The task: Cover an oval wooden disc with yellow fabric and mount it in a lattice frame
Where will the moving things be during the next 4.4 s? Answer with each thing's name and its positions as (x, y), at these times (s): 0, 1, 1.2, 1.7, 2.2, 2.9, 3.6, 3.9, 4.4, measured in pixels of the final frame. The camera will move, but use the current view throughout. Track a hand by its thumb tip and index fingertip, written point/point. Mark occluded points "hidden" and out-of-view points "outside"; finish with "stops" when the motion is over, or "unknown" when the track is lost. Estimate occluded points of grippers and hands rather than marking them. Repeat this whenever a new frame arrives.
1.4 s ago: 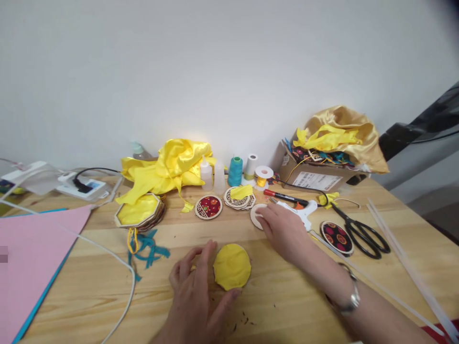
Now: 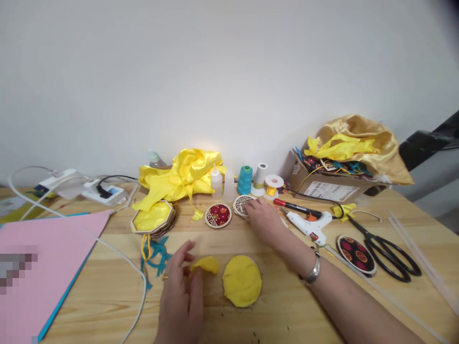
small yellow fabric scrap: (206, 265) (196, 248) (196, 253) stops
round wooden lattice frame: (245, 205) (272, 236) (279, 244) (277, 235) (260, 254) (276, 236) (240, 285) (242, 284) (244, 287)
left hand: (195, 267)/(190, 244) (212, 274)/(203, 244) (212, 279)/(209, 254) (213, 276)/(207, 251) (214, 279)/(217, 260) (204, 265)/(203, 254) (224, 273)/(226, 273) (224, 272)/(225, 274) (228, 277)/(229, 277)
right hand: (251, 214)/(245, 212) (279, 254)/(274, 254) (285, 258)/(279, 254) (281, 248)/(279, 246) (266, 275)/(257, 268) (285, 252)/(274, 246) (265, 295)/(245, 292) (257, 313)/(247, 261) (255, 317)/(247, 266)

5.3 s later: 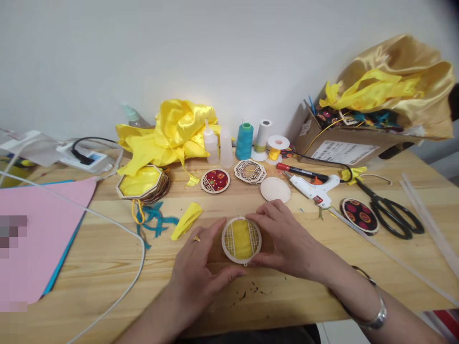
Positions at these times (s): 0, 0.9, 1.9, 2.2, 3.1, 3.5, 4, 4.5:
left hand: (240, 265)/(224, 221) (217, 253)/(223, 224) (221, 254)/(226, 224) (218, 253)/(223, 224) (237, 263)/(223, 220) (238, 261)/(222, 220) (237, 258)/(223, 220) (236, 256)/(224, 219)

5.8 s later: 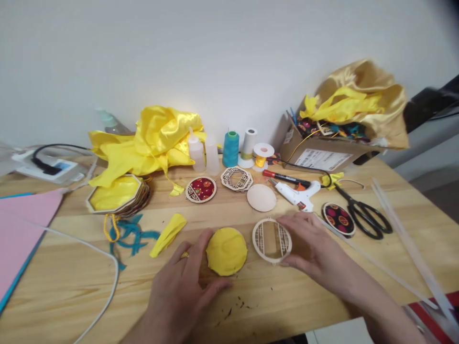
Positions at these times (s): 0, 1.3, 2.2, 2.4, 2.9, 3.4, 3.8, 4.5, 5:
round wooden lattice frame: (272, 240) (264, 245) stops
white hot glue gun: (298, 196) (297, 196) (345, 149) (329, 174) (272, 222) (261, 232) (257, 233) (257, 231) (260, 230)
left hand: (219, 269)/(207, 230) (215, 263)/(208, 230) (217, 264)/(208, 229) (220, 266)/(208, 228) (215, 270)/(217, 242) (216, 269)/(223, 254) stops
right hand: (282, 256)/(275, 222) (304, 192)/(290, 189) (346, 160)/(324, 156) (317, 189)/(302, 180) (261, 236)/(269, 234) (252, 246)/(269, 243) (247, 250)/(267, 243) (245, 246)/(267, 241) (248, 242)/(269, 240)

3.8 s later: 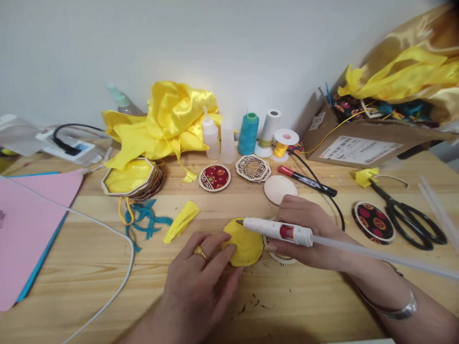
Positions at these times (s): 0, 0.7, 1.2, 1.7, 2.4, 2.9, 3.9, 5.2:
white hot glue gun: (278, 230) (278, 228) (281, 227) (283, 226) (276, 228) (282, 226) (301, 236) (290, 253)
left hand: (233, 263)/(239, 250) (234, 260)/(238, 246) (234, 259)/(238, 246) (235, 261)/(238, 246) (236, 261)/(239, 246) (235, 259)/(236, 245) (231, 255)/(231, 238) (224, 255)/(233, 247)
right hand: (265, 247)/(287, 241) (263, 243)/(287, 239) (266, 238)/(290, 238) (268, 239)/(291, 237) (262, 244)/(286, 239) (268, 239)/(290, 237) (287, 254)/(312, 248) (279, 279)/(294, 260)

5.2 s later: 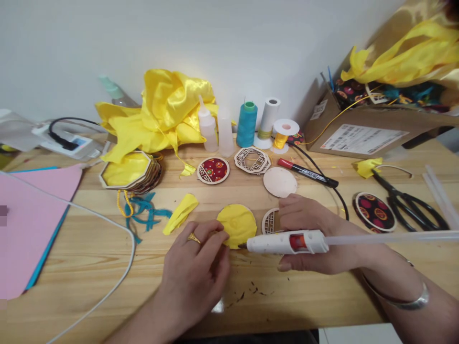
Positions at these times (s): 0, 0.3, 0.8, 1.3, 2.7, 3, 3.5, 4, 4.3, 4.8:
white hot glue gun: (287, 243) (285, 242) (293, 237) (287, 231) (256, 232) (261, 239) (262, 242) (267, 246) (274, 247) (331, 222)
left hand: (222, 246)/(231, 237) (223, 246)/(231, 242) (223, 245)/(231, 243) (200, 242)/(208, 221) (201, 244)/(209, 222) (201, 244)/(210, 224) (203, 245)/(215, 227) stops
right hand: (275, 268)/(291, 250) (274, 264)/(292, 250) (282, 258)/(302, 247) (271, 252)/(289, 241) (243, 250)/(266, 239) (247, 263)/(268, 246) (250, 269)/(266, 249) (256, 271)/(272, 252) (264, 273)/(282, 254) (321, 241)/(333, 228)

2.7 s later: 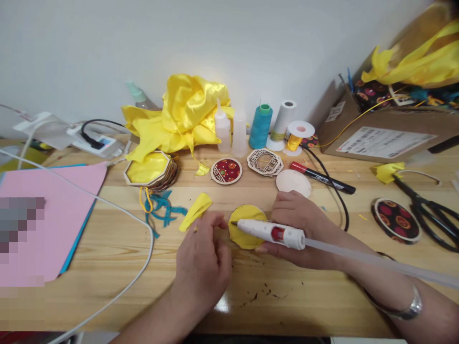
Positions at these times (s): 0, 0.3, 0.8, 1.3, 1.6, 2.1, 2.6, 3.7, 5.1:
round wooden lattice frame: (296, 228) (296, 228) (296, 228) (296, 228) (296, 228) (296, 228) (296, 228) (296, 228) (247, 224)
white hot glue gun: (271, 232) (277, 239) (277, 243) (283, 247) (290, 248) (351, 226) (375, 177) (340, 178) (340, 178)
left hand: (216, 241)/(224, 221) (216, 241)/(225, 223) (218, 243)/(230, 226) (219, 242)/(231, 228) (218, 243)/(230, 229) (218, 239)/(229, 227) (219, 237)/(227, 226) (218, 242)/(228, 229) (225, 237)/(228, 217)
right hand: (258, 249)/(281, 240) (264, 262)/(284, 247) (267, 269)/(281, 250) (272, 271)/(288, 253) (281, 273)/(299, 256) (340, 246)/(352, 233) (357, 189)/(363, 179) unknown

